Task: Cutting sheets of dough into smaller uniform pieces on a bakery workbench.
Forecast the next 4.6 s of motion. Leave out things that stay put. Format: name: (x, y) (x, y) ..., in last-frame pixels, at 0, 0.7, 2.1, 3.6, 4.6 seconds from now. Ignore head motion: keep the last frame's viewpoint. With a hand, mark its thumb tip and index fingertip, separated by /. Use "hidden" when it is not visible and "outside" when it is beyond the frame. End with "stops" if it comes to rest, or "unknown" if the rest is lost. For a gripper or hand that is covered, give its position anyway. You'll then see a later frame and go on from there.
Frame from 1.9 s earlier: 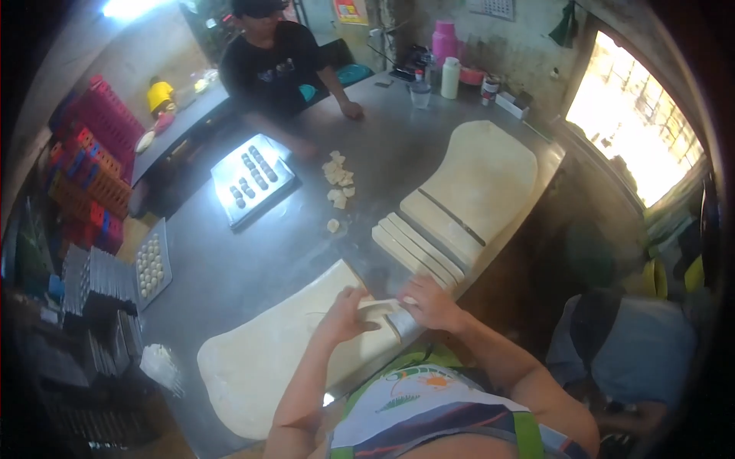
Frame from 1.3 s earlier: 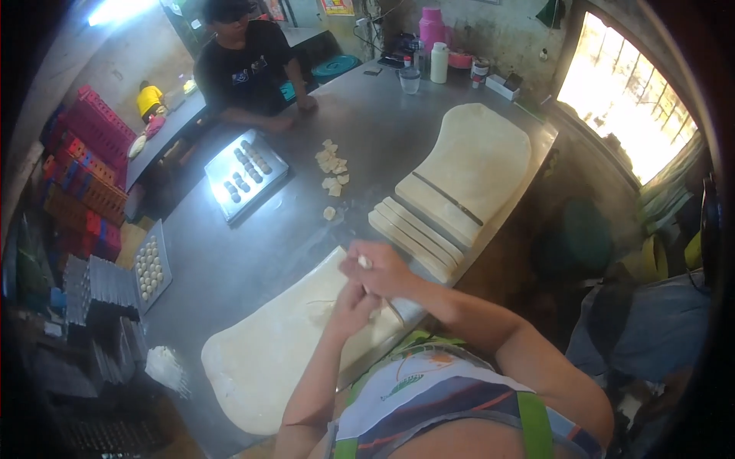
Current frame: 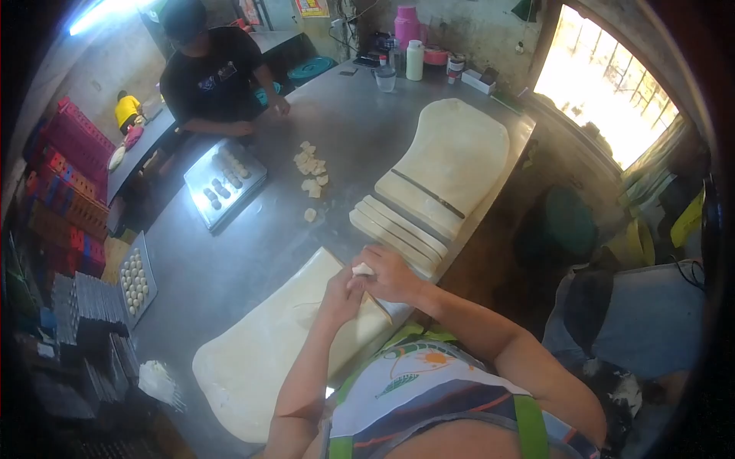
long dough strip: (358, 279) (347, 290) (346, 289) (334, 283) (333, 277)
left hand: (362, 282)/(365, 274) (348, 291)/(340, 262) (349, 291)/(340, 262) (335, 286)/(336, 267) (342, 286)/(340, 268)
right hand: (352, 279)/(356, 266) (350, 296)/(341, 277) (351, 279)/(350, 262) (334, 292)/(331, 277) (331, 282)/(332, 271)

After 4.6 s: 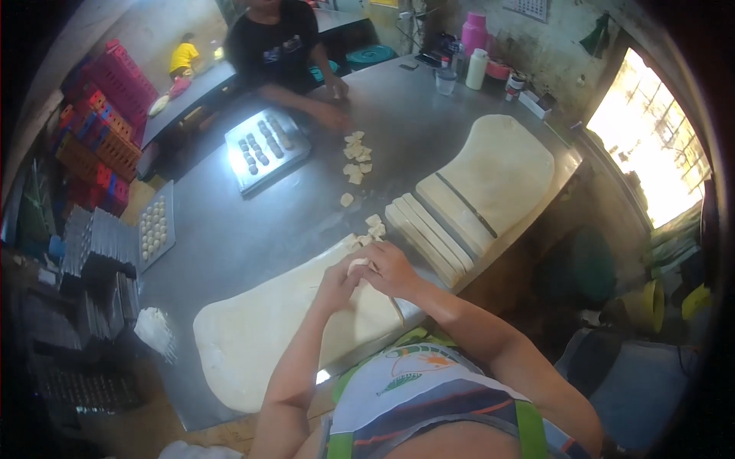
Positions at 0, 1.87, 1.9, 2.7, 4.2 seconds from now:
long dough strip: (356, 267) (376, 297) (376, 294) (356, 275) (355, 266)
left hand: (362, 277)/(364, 260) (374, 294)/(378, 284) (376, 294)/(380, 283) (363, 284)/(365, 280) (363, 282)/(363, 253)
right hand: (353, 272)/(356, 261) (367, 269)/(374, 259) (371, 269)/(379, 259) (357, 267)/(365, 262) (369, 265)/(371, 253)

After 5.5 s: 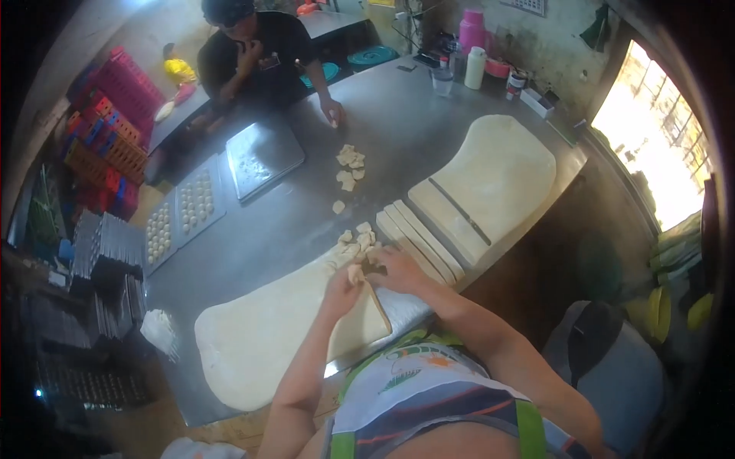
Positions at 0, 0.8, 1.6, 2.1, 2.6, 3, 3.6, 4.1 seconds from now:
long dough strip: (409, 248) (409, 248) (409, 248) (409, 248) (417, 265) (396, 297) (394, 277) (346, 305)
bunch of small dough pieces: (356, 246) (363, 241) (367, 255) (354, 161) (355, 150) stops
left hand: (369, 290)/(369, 271) (351, 276)/(349, 246) (355, 283)/(339, 255) (339, 167)/(333, 168) (344, 294)/(357, 284) (403, 295)/(402, 273) (343, 274)/(337, 262) (377, 301)/(376, 279)
right hand: (370, 273)/(373, 262) (348, 281)/(350, 262) (378, 278)/(382, 249) (356, 173)/(367, 151) (373, 226)/(373, 218) (388, 280)/(389, 272) (444, 295)/(451, 286) (329, 317)/(334, 310)

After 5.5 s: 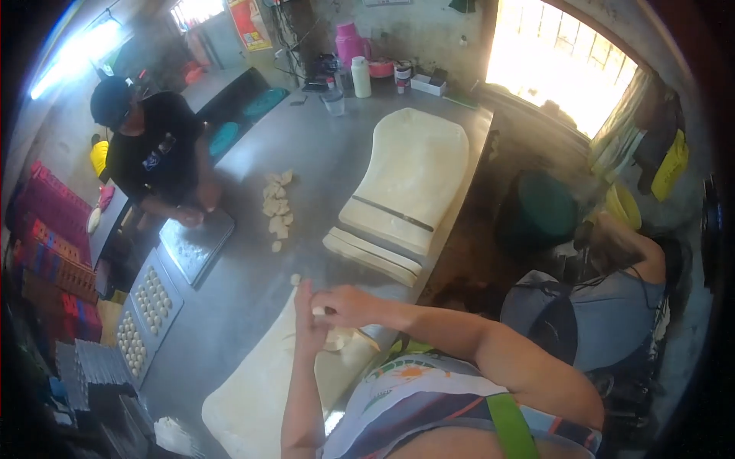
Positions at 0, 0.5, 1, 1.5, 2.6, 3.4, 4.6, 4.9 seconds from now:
long dough strip: (327, 325) (336, 322) (327, 320) (335, 320) (331, 320) (324, 324) (328, 317) (319, 310)
left hand: (325, 319)/(322, 297) (338, 323)/(339, 323) (324, 313)/(321, 305) (332, 319)/(320, 290) (336, 331)/(334, 311) (326, 326)/(307, 297) (335, 329)/(323, 300) (331, 315)/(331, 303)
right hand: (319, 322)/(314, 303) (329, 313)/(334, 298) (315, 322)/(313, 310) (330, 322)/(328, 307) (336, 307)/(338, 289) (325, 326)/(319, 313) (332, 317)/(329, 299) (319, 313)/(317, 302)

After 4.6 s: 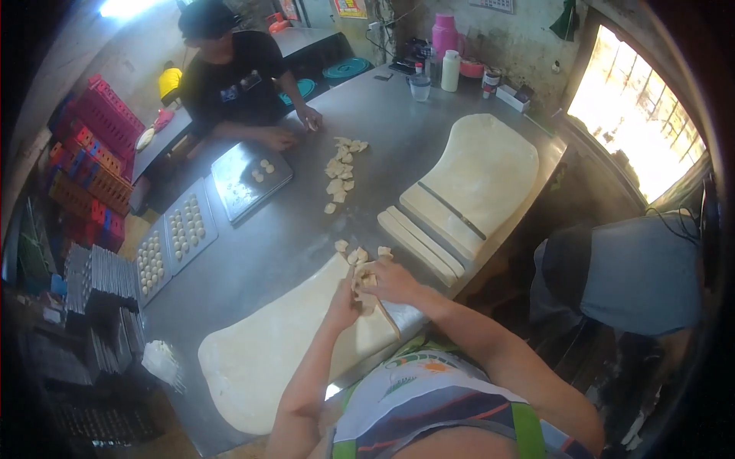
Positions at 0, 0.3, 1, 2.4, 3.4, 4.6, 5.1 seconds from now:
long dough strip: (362, 291) (357, 282) (362, 284) (381, 306) hidden hidden hidden
long dough strip: (416, 247) (416, 247) (416, 247) (416, 247) (416, 247) (422, 256) (436, 287)
bunch of small dough pieces: (361, 256) (361, 256) (361, 256) (361, 256) (364, 264) (332, 163) (332, 163)
left hand: (362, 305)/(361, 273) (364, 290)/(367, 279) (366, 293)/(369, 286) (382, 308)/(387, 299) (348, 279)/(338, 256) (381, 310)/(376, 293) (441, 296)/(436, 281)
right hand: (365, 292)/(368, 273) (355, 284)/(357, 273) (356, 285)/(359, 275) (374, 284)/(383, 278) (383, 293)/(388, 258) (386, 232)/(384, 226) (436, 290)/(447, 274)

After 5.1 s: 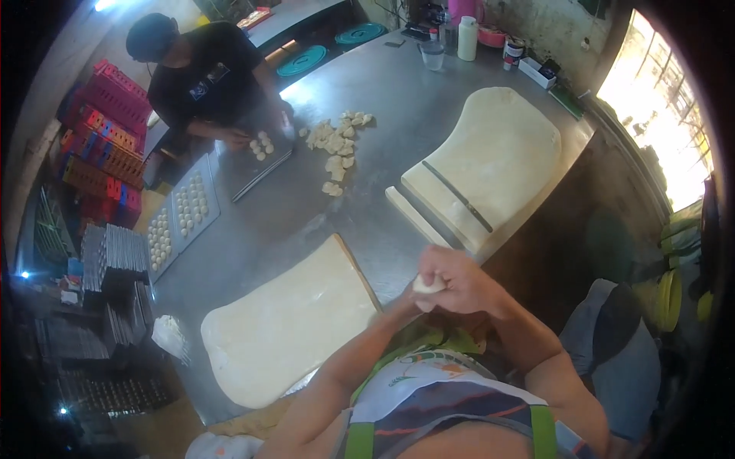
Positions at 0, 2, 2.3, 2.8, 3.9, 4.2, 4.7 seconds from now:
long dough strip: (430, 285) (367, 291) (360, 282) (373, 294) (361, 288) (357, 289) (372, 302)
small dough piece: hidden (380, 264) (384, 234) stops
left hand: (440, 289)/(437, 271) (373, 292)/(379, 285) (360, 279)/(359, 246) (376, 300)/(384, 282) (367, 289)/(370, 278) (365, 295)/(365, 268) (374, 301)/(377, 289)
right hand: (422, 295)/(434, 281) (371, 272)/(377, 257) (361, 281)/(365, 262) (387, 269)/(397, 258) (358, 280)/(363, 261) (370, 281)/(376, 264) (379, 272)/(387, 258)

